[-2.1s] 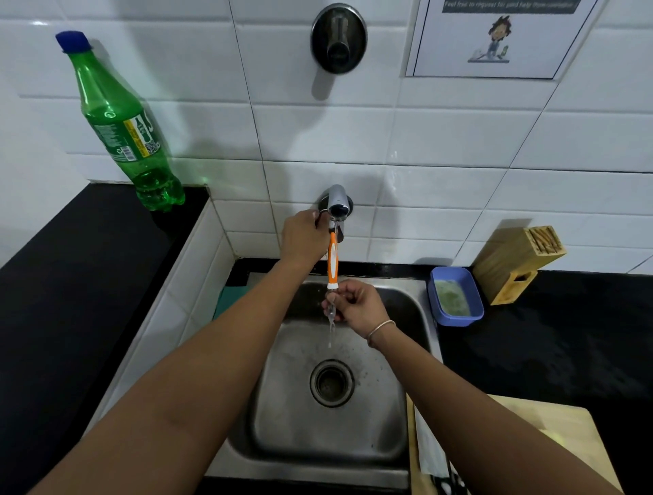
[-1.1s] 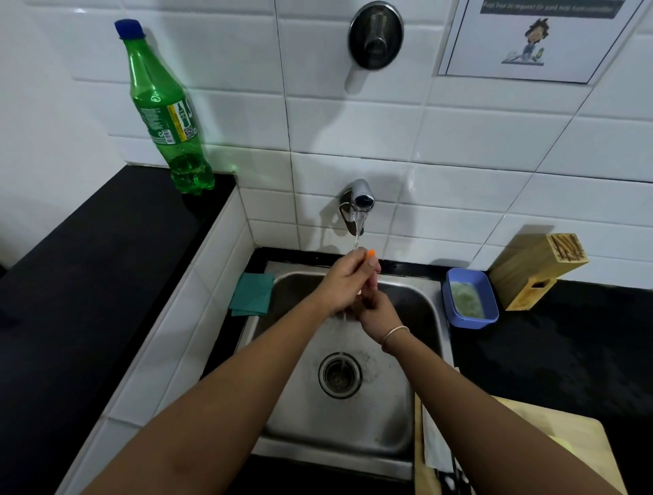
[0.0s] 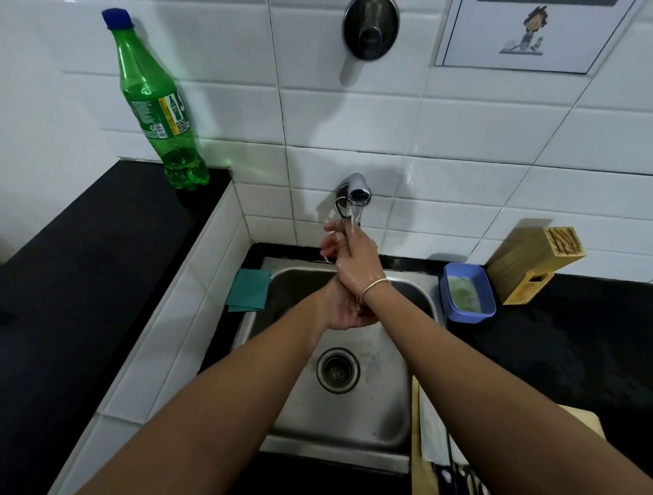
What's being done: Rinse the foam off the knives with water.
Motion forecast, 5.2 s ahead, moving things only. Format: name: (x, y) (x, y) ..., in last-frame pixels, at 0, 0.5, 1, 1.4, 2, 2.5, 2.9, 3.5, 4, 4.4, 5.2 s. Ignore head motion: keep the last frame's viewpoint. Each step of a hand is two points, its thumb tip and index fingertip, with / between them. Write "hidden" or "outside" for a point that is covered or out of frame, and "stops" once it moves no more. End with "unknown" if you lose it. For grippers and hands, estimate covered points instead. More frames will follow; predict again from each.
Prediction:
orange and white peeler: (347, 286) (339, 266) (346, 274) (332, 265) (337, 289) (346, 289) (350, 284) (339, 252) (345, 263) (349, 269) (341, 268)
left hand: (360, 272)/(387, 292) (326, 249)/(331, 247) (349, 247)/(357, 244) (327, 273)/(339, 271) (345, 286)/(364, 300) (347, 262)/(352, 261) (364, 269)/(373, 265) (335, 224)/(336, 218) (347, 239)/(349, 244) (355, 260)/(363, 257) (340, 274)/(350, 274)
right hand: (340, 233)/(327, 235) (353, 275)/(347, 276) (341, 291)/(338, 298) (345, 247)/(345, 248) (334, 247)/(319, 239) (356, 309)/(355, 311) (342, 303)/(341, 303) (340, 271)/(331, 277) (344, 277)/(339, 288) (341, 289)/(335, 287) (345, 271)/(355, 278)

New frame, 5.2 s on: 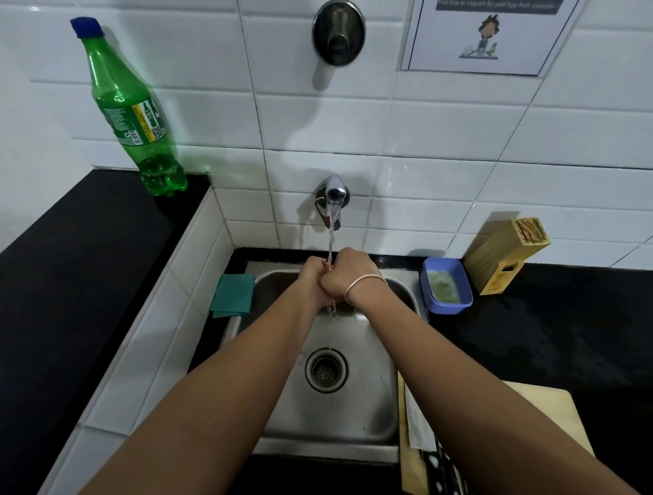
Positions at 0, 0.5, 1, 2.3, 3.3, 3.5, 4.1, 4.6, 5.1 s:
orange and white peeler: (324, 266) (320, 265) (369, 291) (325, 265) (337, 253) (319, 246) (329, 261) (503, 336) outside
left hand: (323, 273)/(332, 272) (318, 243)/(333, 255) (351, 281)/(364, 283) (326, 218)/(324, 220) (340, 243)/(343, 256) (307, 229)/(315, 235) (332, 252)/(342, 253) (496, 312)/(510, 329) outside
right hand: (327, 269)/(337, 275) (317, 278)/(312, 276) (371, 308)/(372, 309) (318, 284)/(318, 279) (329, 277)/(322, 275) (329, 257)/(328, 265) (338, 264)/(339, 276) (515, 353)/(520, 360) outside

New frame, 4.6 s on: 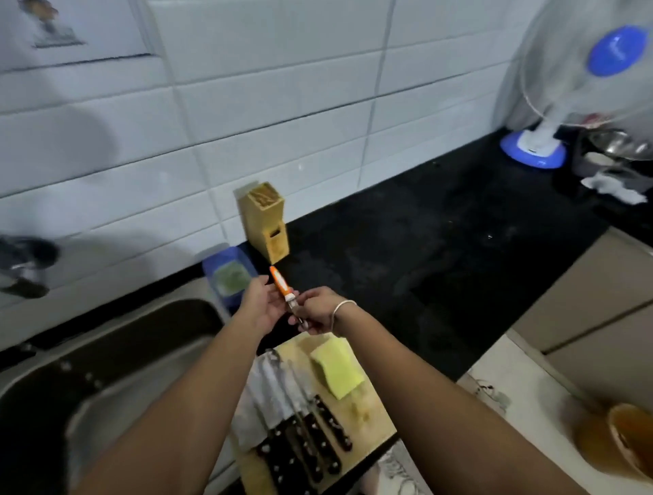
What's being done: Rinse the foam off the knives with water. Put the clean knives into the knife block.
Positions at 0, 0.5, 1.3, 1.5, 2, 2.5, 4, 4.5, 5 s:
orange and white peeler: (288, 294) (417, 247) (422, 232) (422, 232) (422, 232) (422, 232) hidden hidden hidden
small black-handled paring knife: (318, 403) (318, 403) (318, 403) (318, 403) (318, 403) (275, 362) (51, 339) (51, 336) (42, 338)
left hand: (270, 278)/(287, 286) (405, 222)/(404, 232) (256, 299)/(263, 299) (239, 331)/(250, 330) (222, 377)/(231, 380) (207, 367)/(219, 369) (6, 321)/outside (34, 340)/(39, 325) outside
right hand: (290, 307)/(293, 311) (402, 255)/(403, 260) (303, 345)/(304, 346) (311, 382)/(310, 374) (321, 402)/(321, 388) (272, 381)/(273, 372) (28, 346)/(41, 338) (42, 359)/(28, 360) (36, 356)/(58, 365)

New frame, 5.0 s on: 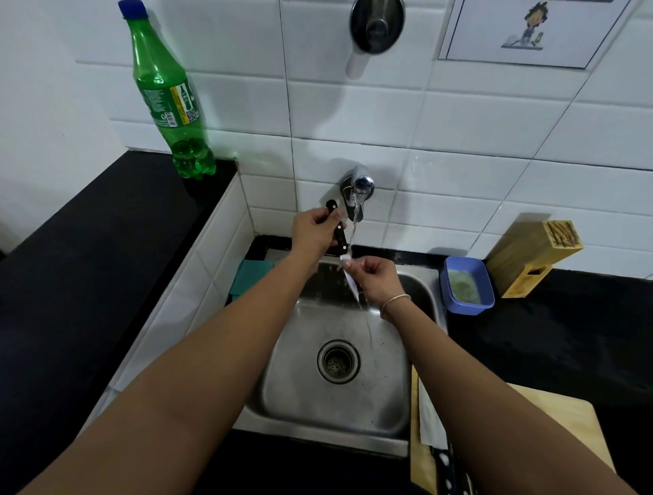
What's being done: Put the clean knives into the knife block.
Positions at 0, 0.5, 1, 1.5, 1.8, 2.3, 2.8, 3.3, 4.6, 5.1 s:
small black-handled paring knife: (344, 251) (346, 241) (356, 267) (347, 249) (339, 247) (354, 252) (344, 246) (339, 240) (349, 269) (350, 244)
left hand: (342, 211)/(344, 220) (346, 207)/(347, 219) (363, 251)/(360, 246) (355, 214)/(341, 221) (336, 220)/(334, 217) (359, 233)/(359, 224) (344, 212)/(340, 219) (332, 212)/(327, 212) (353, 245)/(351, 235) (353, 245)/(355, 232)
right hand: (343, 263)/(348, 276) (341, 255)/(347, 272) (354, 284)/(362, 285) (344, 260)/(351, 266) (352, 288)/(359, 279) (344, 265)/(349, 279) (337, 250)/(351, 271) (346, 279)/(343, 271) (349, 285)/(352, 288) (340, 249)/(353, 259)

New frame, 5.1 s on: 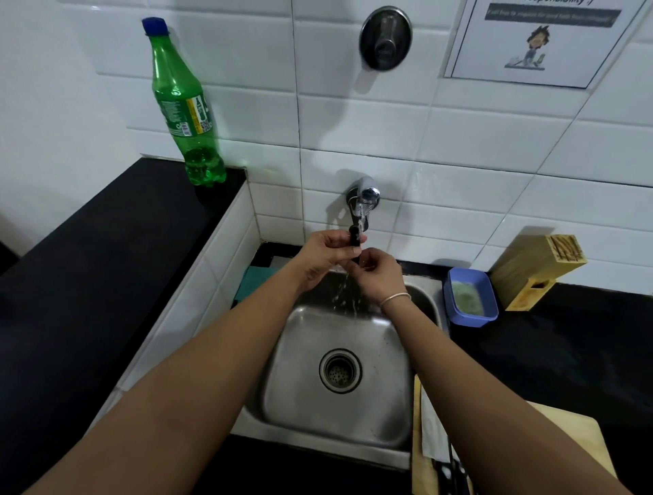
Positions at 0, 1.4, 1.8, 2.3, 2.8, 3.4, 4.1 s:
small black-handled paring knife: (355, 253) (554, 316) (651, 274) (644, 248) outside (635, 232) (595, 246)
left hand: (358, 254)/(360, 241) (515, 301)/(524, 296) (563, 292)/(576, 255) (563, 281)/(555, 270) (548, 279)/(548, 264) (549, 278)/(548, 266) (538, 278)/(521, 265)
right hand: (345, 258)/(358, 268) (564, 308)/(613, 276) (640, 277)/outside outside outside (647, 226)/outside (576, 296)/(576, 284)

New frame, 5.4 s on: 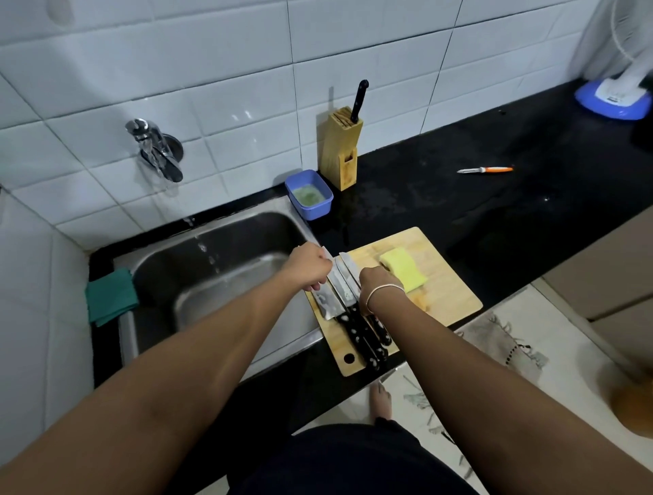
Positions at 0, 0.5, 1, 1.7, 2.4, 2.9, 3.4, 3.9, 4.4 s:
slim black-handled utility knife: (360, 311) (335, 275) (245, 238) (205, 238) (185, 217) (188, 231) (212, 219) (196, 215) (182, 213)
left hand: (321, 266)/(323, 274) (309, 254)/(315, 263) (235, 256)/(233, 233) (196, 198)/(180, 212) (149, 168)/(149, 187) (146, 183)/(151, 201) (169, 189)/(183, 182) (165, 181)/(169, 178) (140, 175)/(147, 180)
right hand: (368, 299)/(365, 286) (332, 276)/(338, 269) (248, 234)/(249, 238) (203, 229)/(202, 226) (173, 209)/(191, 218) (215, 264)/(222, 259) (199, 230)/(209, 227) (179, 227)/(204, 225) (192, 231)/(201, 231)

